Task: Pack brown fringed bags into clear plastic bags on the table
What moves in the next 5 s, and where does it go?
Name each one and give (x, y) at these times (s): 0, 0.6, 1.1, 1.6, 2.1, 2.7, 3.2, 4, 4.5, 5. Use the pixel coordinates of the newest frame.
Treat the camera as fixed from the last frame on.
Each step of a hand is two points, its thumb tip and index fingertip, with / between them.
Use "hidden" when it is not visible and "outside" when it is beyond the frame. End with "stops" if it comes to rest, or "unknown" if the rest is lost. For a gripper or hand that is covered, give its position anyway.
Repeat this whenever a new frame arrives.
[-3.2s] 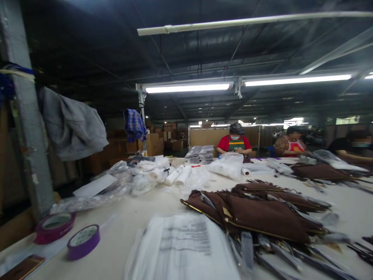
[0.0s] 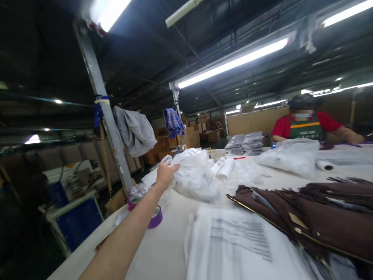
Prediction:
large stuffed translucent plastic bag: (194, 174) outside outside outside outside outside outside outside outside outside
left hand: (179, 166)/(176, 168) outside outside outside outside outside outside outside outside outside

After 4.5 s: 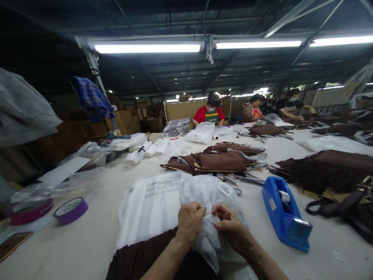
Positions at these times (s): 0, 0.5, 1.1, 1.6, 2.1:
large stuffed translucent plastic bag: (211, 210) (211, 213) (212, 213) (216, 219) (222, 212)
left hand: (203, 208)/(201, 218) (200, 211)/(199, 220) (211, 240)/(202, 205) (195, 196)/(195, 199) (224, 199)/(226, 207)
right hand: (215, 226)/(214, 215) (208, 223)/(213, 226) (227, 221)/(224, 222) (266, 268)/outside (236, 244)/(238, 218)

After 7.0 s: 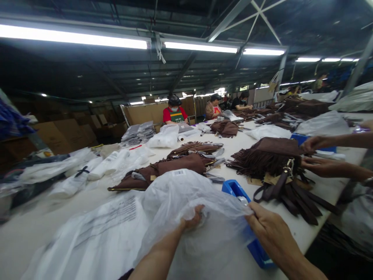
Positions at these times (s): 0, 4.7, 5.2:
large stuffed translucent plastic bag: (189, 218) (147, 226) (147, 226)
left hand: (206, 219)/(207, 211) outside unknown

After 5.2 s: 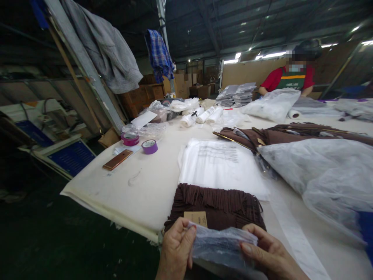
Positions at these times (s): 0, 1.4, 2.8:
small clear plastic sleeve: (219, 245) (210, 212) (204, 209)
left hand: (197, 225)/(195, 235) (185, 200)/(190, 192) (160, 243)/(165, 248)
right hand: (243, 243)/(243, 244) (233, 204)/(230, 199) (205, 223)/(205, 202)

